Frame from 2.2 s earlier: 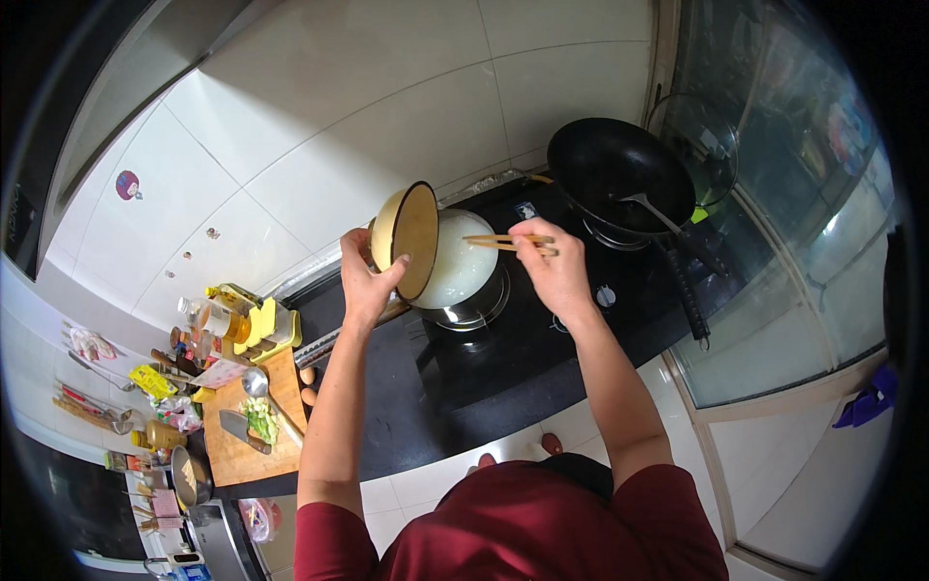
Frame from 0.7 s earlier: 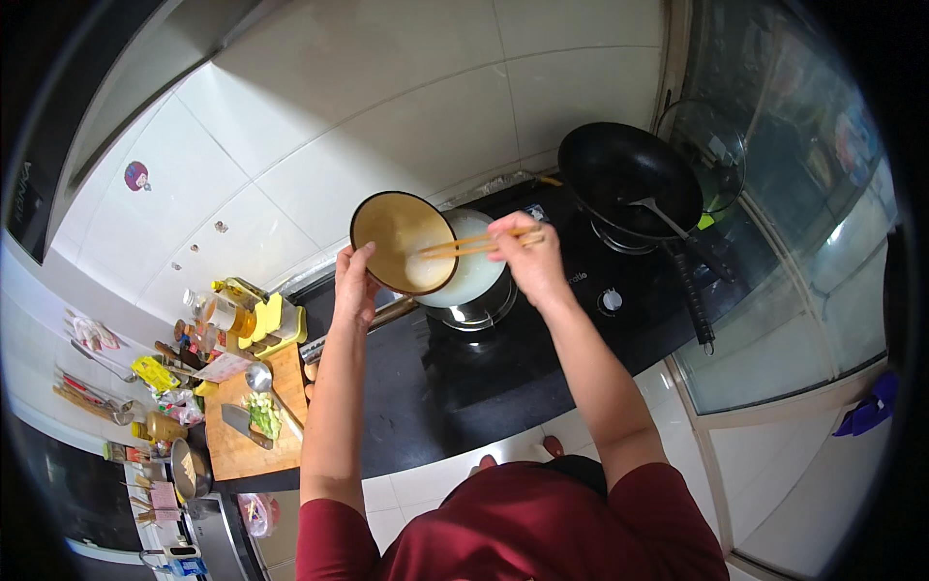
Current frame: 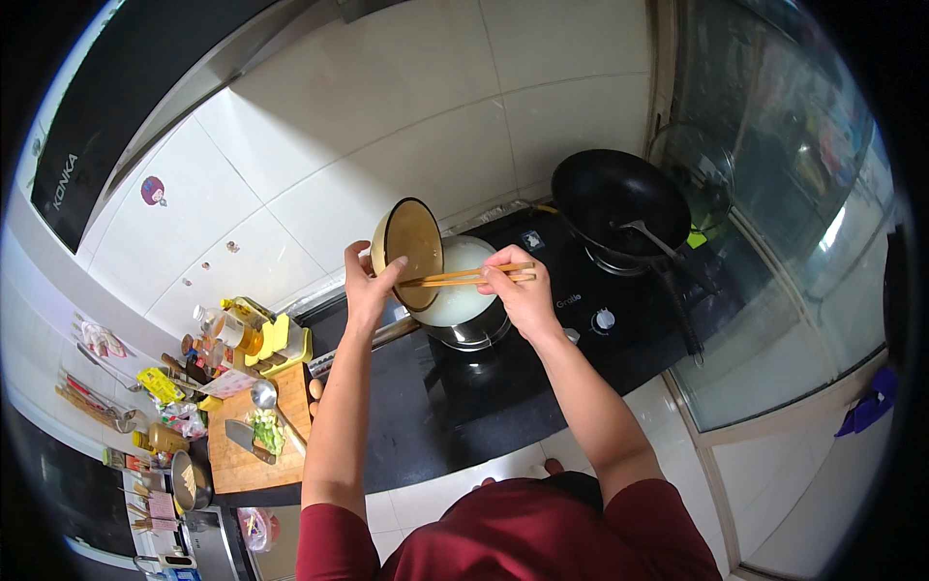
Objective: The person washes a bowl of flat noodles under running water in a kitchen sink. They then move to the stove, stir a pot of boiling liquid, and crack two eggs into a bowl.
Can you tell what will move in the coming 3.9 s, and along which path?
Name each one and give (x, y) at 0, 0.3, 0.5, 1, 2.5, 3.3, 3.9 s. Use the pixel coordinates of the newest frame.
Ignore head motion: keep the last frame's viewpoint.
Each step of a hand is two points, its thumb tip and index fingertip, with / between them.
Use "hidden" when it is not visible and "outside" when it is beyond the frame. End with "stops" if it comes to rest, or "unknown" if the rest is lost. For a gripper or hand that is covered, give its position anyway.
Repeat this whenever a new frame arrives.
yellow bowl with dark rim: (408, 254) (414, 255) (415, 253) (420, 251) (428, 274) (403, 268) (397, 278)
pair of wooden chopsticks: (464, 276) (469, 278) (478, 275) (478, 276) (395, 330) (383, 326) (384, 333)
left hand: (401, 261)/(371, 245) (413, 269)/(378, 241) (418, 274)/(382, 242) (426, 280)/(385, 241) (397, 303)/(403, 301) (387, 305)/(394, 287) (387, 309)/(394, 293)
right hand: (490, 266)/(491, 268) (489, 269)/(489, 268) (489, 271)/(490, 271) (491, 272)/(492, 273) (436, 352)/(411, 323) (679, 20)/outside (624, 155)/(619, 85)

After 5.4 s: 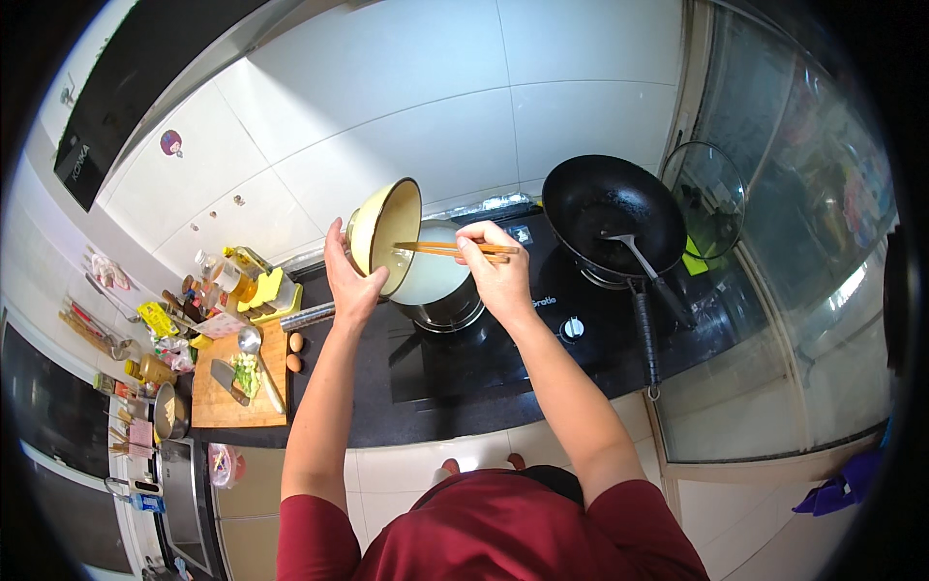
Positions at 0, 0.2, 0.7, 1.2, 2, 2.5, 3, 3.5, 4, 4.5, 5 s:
yellow bowl with dark rim: (386, 235) (385, 221) (375, 263) (354, 398) (348, 386) (333, 377) stops
pair of wooden chopsticks: (454, 250) (468, 249) (487, 244) (415, 366) (346, 389) (330, 381) stops
steel ladle with cream handle: (263, 367) (263, 367) (263, 367) (263, 367) (263, 367) (263, 367) (260, 366) (245, 349) (264, 330) (401, 324) (410, 297)
left hand: (380, 266)/(338, 222) (384, 257)/(340, 210) (363, 281)/(347, 274) (337, 412)/(346, 398) (336, 392)/(341, 394) (317, 381)/(332, 386) (264, 402)/(265, 400) (254, 398)/(257, 396) (282, 389)/(284, 386) (287, 388)/(289, 385) (280, 393)/(282, 390)
right hand: (461, 241)/(460, 242) (475, 241)/(472, 244) (494, 250)/(493, 247) (426, 409)/(422, 402) (344, 423)/(339, 415) (326, 413)/(322, 406) (282, 399)/(286, 388) (263, 389)/(270, 379) (328, 395)/(301, 369) (466, 384)/(460, 358) (458, 325)/(456, 312)

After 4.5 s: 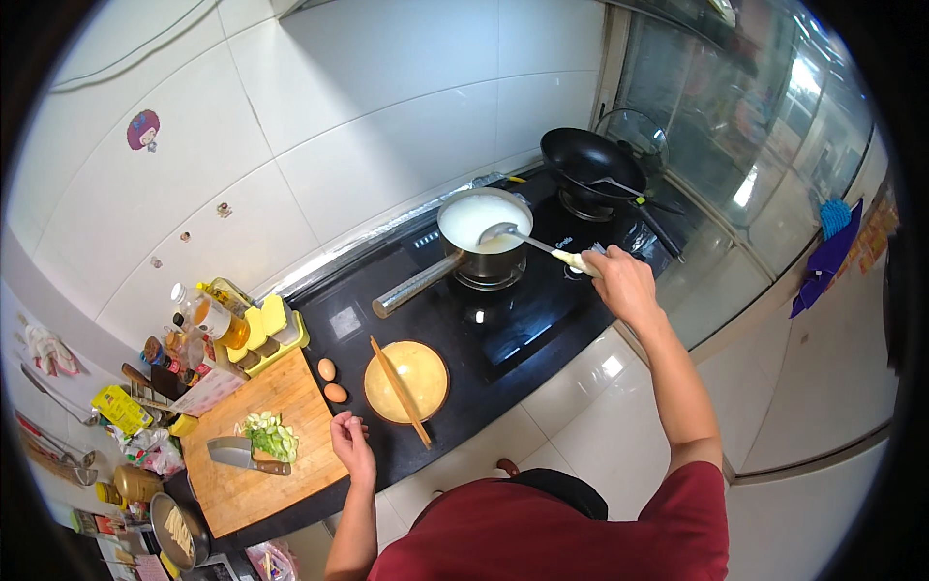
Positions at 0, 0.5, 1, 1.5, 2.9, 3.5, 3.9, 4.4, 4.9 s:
steel ladle with cream handle: (543, 245) (510, 238) (525, 230) (512, 249) (521, 240) (536, 230) (518, 252) (514, 224) (541, 230)
left hand: (352, 418)/(352, 414) (343, 430)/(342, 426) (340, 430)/(340, 427) (358, 411)/(358, 408) (345, 419)/(344, 415) (386, 307)/(367, 299) (391, 288)/(392, 295) (393, 292)/(393, 296) (388, 295)/(381, 293)
right hand: (600, 278)/(590, 259) (556, 250)/(548, 242) (560, 244)/(562, 246) (551, 261)/(552, 262) (552, 243)/(546, 249) (578, 259)/(568, 248) (561, 270)/(540, 256) (545, 251)/(537, 240) (573, 245)/(566, 236)

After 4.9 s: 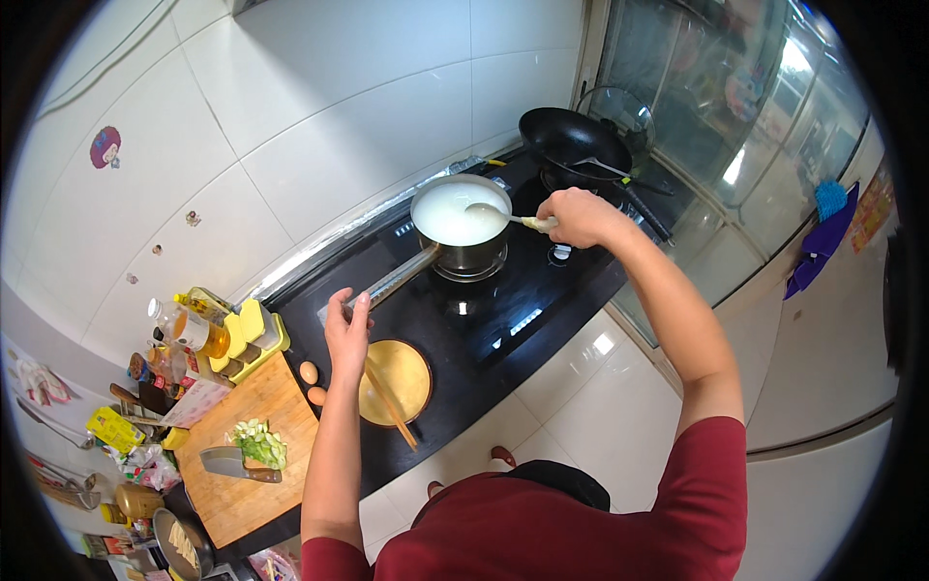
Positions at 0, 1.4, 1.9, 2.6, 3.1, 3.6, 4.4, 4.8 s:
steel ladle with cream handle: (520, 219) (520, 213) (506, 214) (491, 238) (480, 246) (484, 232) (487, 239) (487, 239)
brown egg: (316, 395) (316, 395) (316, 395) (322, 394) (324, 396) (327, 400) (445, 389) (458, 386)
left hand: (360, 296)/(355, 294) (319, 414)/(327, 413) (328, 413)/(313, 406) (331, 397)/(315, 384) (334, 405)/(319, 386) (340, 407)/(321, 390) (440, 407)/(417, 383) (384, 401)/(370, 401)
right hand: (555, 234)/(548, 224) (564, 234)/(552, 228) (540, 238)/(527, 219) (546, 264)/(520, 248) (534, 272)/(510, 256) (523, 268)/(505, 244) (444, 399)/(441, 377) (458, 398)/(456, 375)

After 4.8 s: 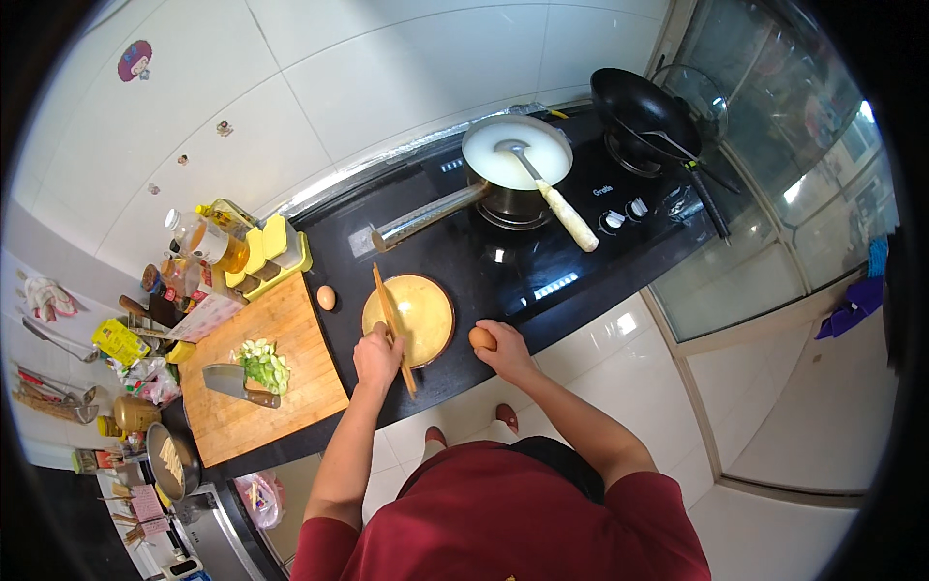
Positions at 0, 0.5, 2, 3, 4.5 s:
pair of wooden chopsticks: (395, 330) (391, 300) (373, 305) (374, 316) (374, 316)
brown egg: (480, 338) (474, 338) (406, 291) (433, 285) (495, 320)
brown egg: (327, 298) (327, 298) (327, 298) hidden (463, 378)
left hand: (401, 340)/(386, 337) (382, 324)/(376, 313) (391, 320)/(385, 294) (334, 307)/(335, 286) (469, 395)/(458, 361)
right hand: (478, 350)/(481, 325) (480, 351)/(476, 326) (408, 304)/(412, 272) (443, 283)/(445, 273) (461, 386)/(461, 369)

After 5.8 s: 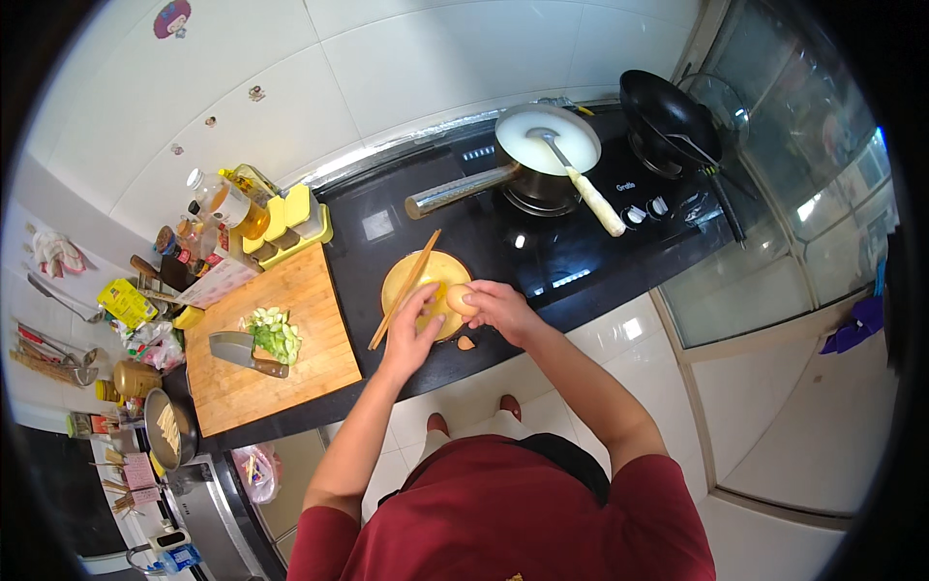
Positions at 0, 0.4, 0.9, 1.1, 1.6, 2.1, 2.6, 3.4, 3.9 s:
brown egg: (460, 298) (433, 288) (435, 285) (433, 286) (430, 288) (414, 265) (432, 278) (489, 301) (509, 348)
left hand: (439, 318)/(436, 289) (427, 302)/(429, 278) (428, 297)/(428, 277) (428, 296)/(428, 276) (423, 298)/(425, 278) (407, 276)/(410, 251) (416, 294)/(419, 266) (473, 318)/(465, 288) (461, 356)/(467, 341)
right hand: (465, 297)/(456, 292) (439, 281)/(432, 281) (438, 295)/(432, 279) (437, 296)/(430, 277) (449, 292)/(435, 276) (446, 271)/(428, 251) (459, 296)/(450, 272) (497, 298)/(487, 288) (516, 343)/(508, 337)

